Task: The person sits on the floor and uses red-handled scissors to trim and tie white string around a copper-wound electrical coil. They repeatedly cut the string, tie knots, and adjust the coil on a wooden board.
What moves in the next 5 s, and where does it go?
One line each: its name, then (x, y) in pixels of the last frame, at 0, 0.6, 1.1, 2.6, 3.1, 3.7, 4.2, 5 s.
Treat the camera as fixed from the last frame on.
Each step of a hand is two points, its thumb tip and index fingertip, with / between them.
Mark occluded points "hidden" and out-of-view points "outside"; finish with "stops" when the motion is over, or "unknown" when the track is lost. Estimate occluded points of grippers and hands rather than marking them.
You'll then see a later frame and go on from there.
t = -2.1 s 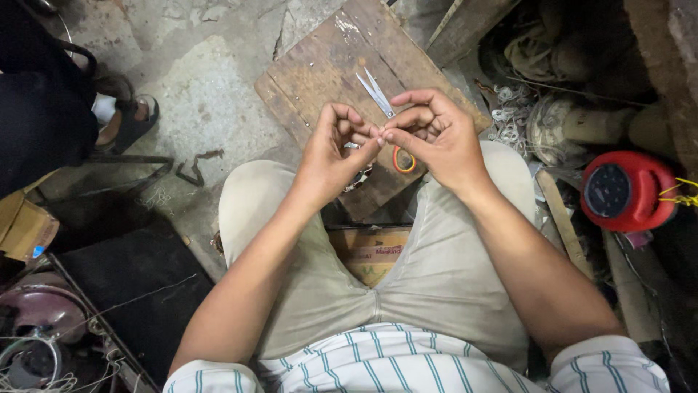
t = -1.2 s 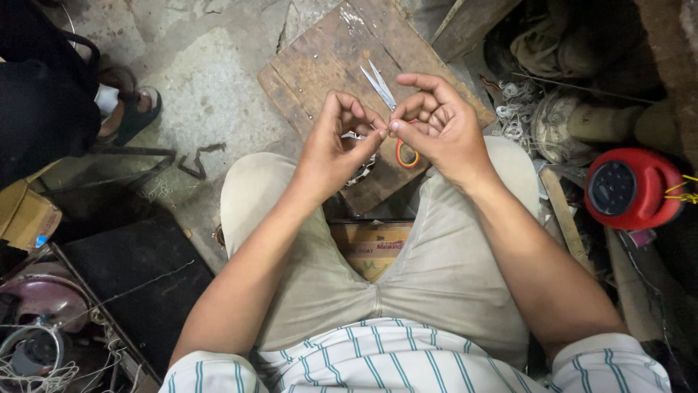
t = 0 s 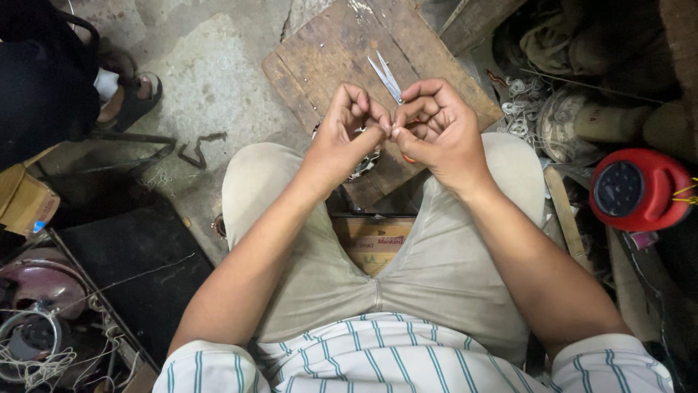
left hand: (383, 128)/(366, 109) (378, 133)/(371, 118) (393, 138)/(376, 109) (387, 135)/(361, 110) (386, 139)/(364, 112) (387, 142)/(362, 112) (384, 141)/(362, 114) (382, 135)/(354, 111)
right hand: (397, 132)/(406, 95) (399, 137)/(404, 82) (403, 134)/(411, 87) (389, 142)/(397, 89) (389, 143)/(396, 90) (388, 143)/(391, 93) (389, 144)/(393, 96) (394, 138)/(403, 88)

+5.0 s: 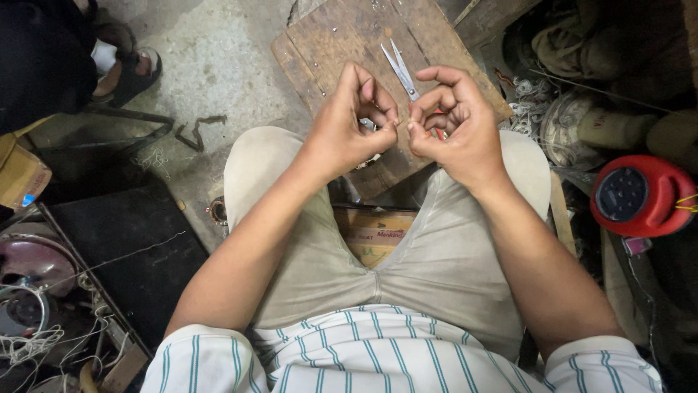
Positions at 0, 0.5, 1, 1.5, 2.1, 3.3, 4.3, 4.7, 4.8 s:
thin copper wire: (404, 121) (400, 121) (399, 132) (398, 130) (400, 130) (411, 103) (418, 117) stops
left hand: (396, 124)/(370, 97) (396, 121)/(368, 98) (400, 136)/(381, 106) (400, 129)/(370, 102) (398, 129)/(371, 102) (403, 114)/(403, 109) (404, 124)/(408, 120) stops
right hand: (408, 128)/(421, 75) (404, 126)/(418, 80) (399, 133)/(406, 90) (400, 135)/(408, 86) (403, 134)/(411, 89) (427, 110)/(424, 88) (429, 105)/(435, 105) stops

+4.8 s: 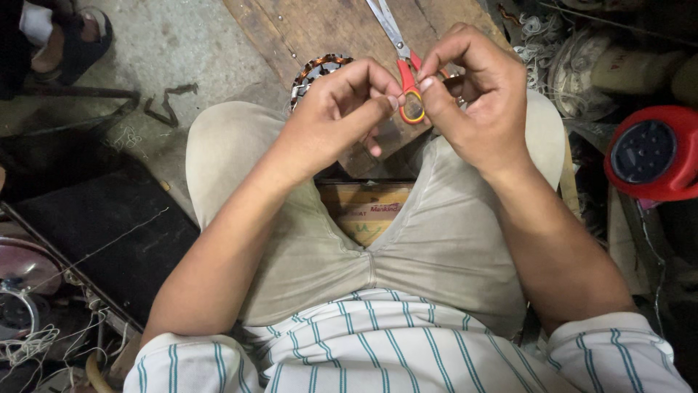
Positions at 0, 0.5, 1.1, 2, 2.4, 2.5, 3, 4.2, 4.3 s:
thin copper wire: (408, 92) (398, 92) (397, 96) (392, 97) (396, 97) (397, 97) (398, 90) (393, 101) (393, 99)
left hand: (391, 102)/(396, 100) (389, 96)/(370, 72) (400, 103)/(366, 89) (389, 100)/(354, 78) (395, 101)/(360, 76) (393, 102)/(361, 75) (394, 97)/(356, 75) (392, 108)/(367, 84) (391, 108)/(365, 83)
right hand: (423, 79)/(429, 78) (405, 90)/(418, 92) (402, 93)/(412, 94) (404, 93)/(419, 90) (401, 98)/(417, 95) (402, 97)/(418, 95) (402, 90)/(413, 89) (403, 103)/(416, 97) (403, 102)/(418, 97)

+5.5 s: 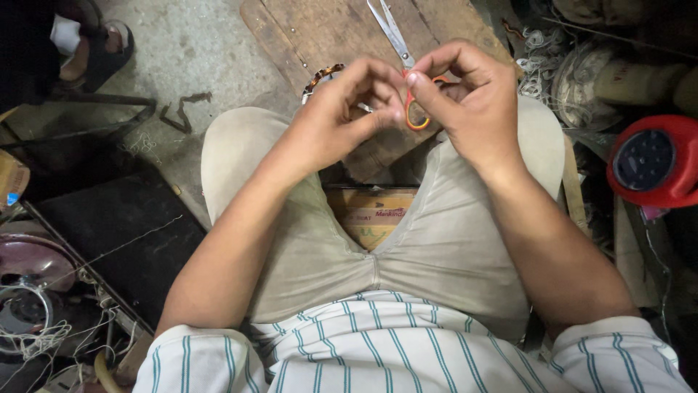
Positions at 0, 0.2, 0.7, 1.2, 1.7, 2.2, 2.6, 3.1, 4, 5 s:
thin copper wire: (406, 93) (411, 92) (412, 87) (408, 79) (405, 84) (411, 73) (401, 85) (398, 84) (401, 85) (394, 84)
left hand: (400, 112)/(400, 82) (402, 119)/(398, 100) (405, 110)/(402, 95) (386, 88)/(381, 79) (380, 95)/(375, 89) (378, 94)/(382, 97) (360, 89)/(371, 99) (365, 84)/(367, 95) (372, 94)/(364, 95) (365, 82)/(366, 93)
right hand: (414, 76)/(418, 67) (422, 69)/(426, 65) (422, 67)/(427, 64) (429, 70)/(430, 69) (432, 71)/(438, 64) (439, 59)/(445, 52) (428, 76)/(434, 70) (427, 72)/(432, 68) (428, 69)/(433, 60) (424, 79)/(426, 63)

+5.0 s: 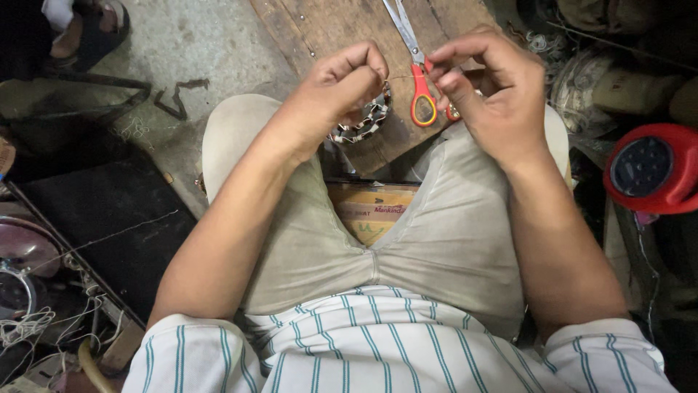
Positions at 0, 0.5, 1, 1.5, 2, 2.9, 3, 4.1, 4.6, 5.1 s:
thin copper wire: (408, 75) (403, 68) (407, 83) (409, 84) (436, 49) (428, 44) (430, 45) (403, 93) hidden hidden
left hand: (378, 72)/(378, 84) (376, 69)/(375, 80) (371, 71)/(366, 93) (373, 78)/(371, 94) (382, 72)/(374, 83) (372, 46)/(368, 72) (371, 49)/(367, 73) (393, 89)/(397, 91) (400, 77)/(402, 75) (378, 42)/(383, 41)
right hand: (440, 72)/(443, 56) (430, 74)/(439, 62) (440, 92)/(437, 93) (446, 96)/(442, 96) (470, 51)/(477, 50) (471, 45)/(481, 50) (473, 43)/(480, 48) (413, 97)/(417, 91) (543, 25)/(538, 25) (539, 61)/(539, 48)

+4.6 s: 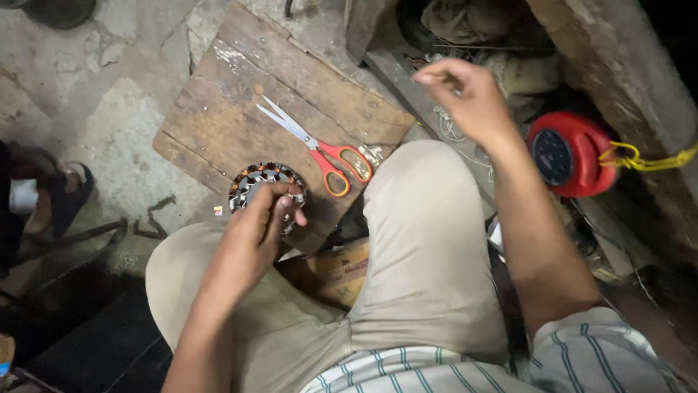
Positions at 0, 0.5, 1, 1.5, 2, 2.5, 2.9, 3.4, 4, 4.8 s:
small bundle of white string: (448, 82) (448, 82) (448, 82) (451, 81) (441, 69) (348, 163) (310, 205) (272, 199) (250, 207) (298, 170)
left hand: (291, 200)/(295, 193) (263, 175)/(271, 166) (257, 173)/(263, 165) (250, 172)/(258, 163) (218, 177)/(219, 160) (278, 204)/(276, 190) (304, 214)/(302, 199) (256, 183)/(266, 183) (145, 177)/(182, 203) (22, 207)/(46, 240)
right hand: (420, 89)/(418, 87) (461, 79)/(456, 68) (466, 100)/(465, 95) (454, 88)/(459, 81) (444, 66)/(452, 64) (359, 156)/(349, 152) (324, 199)/(326, 193) (336, 175)/(327, 181) (400, 131)/(392, 161) (505, 69)/(485, 87)

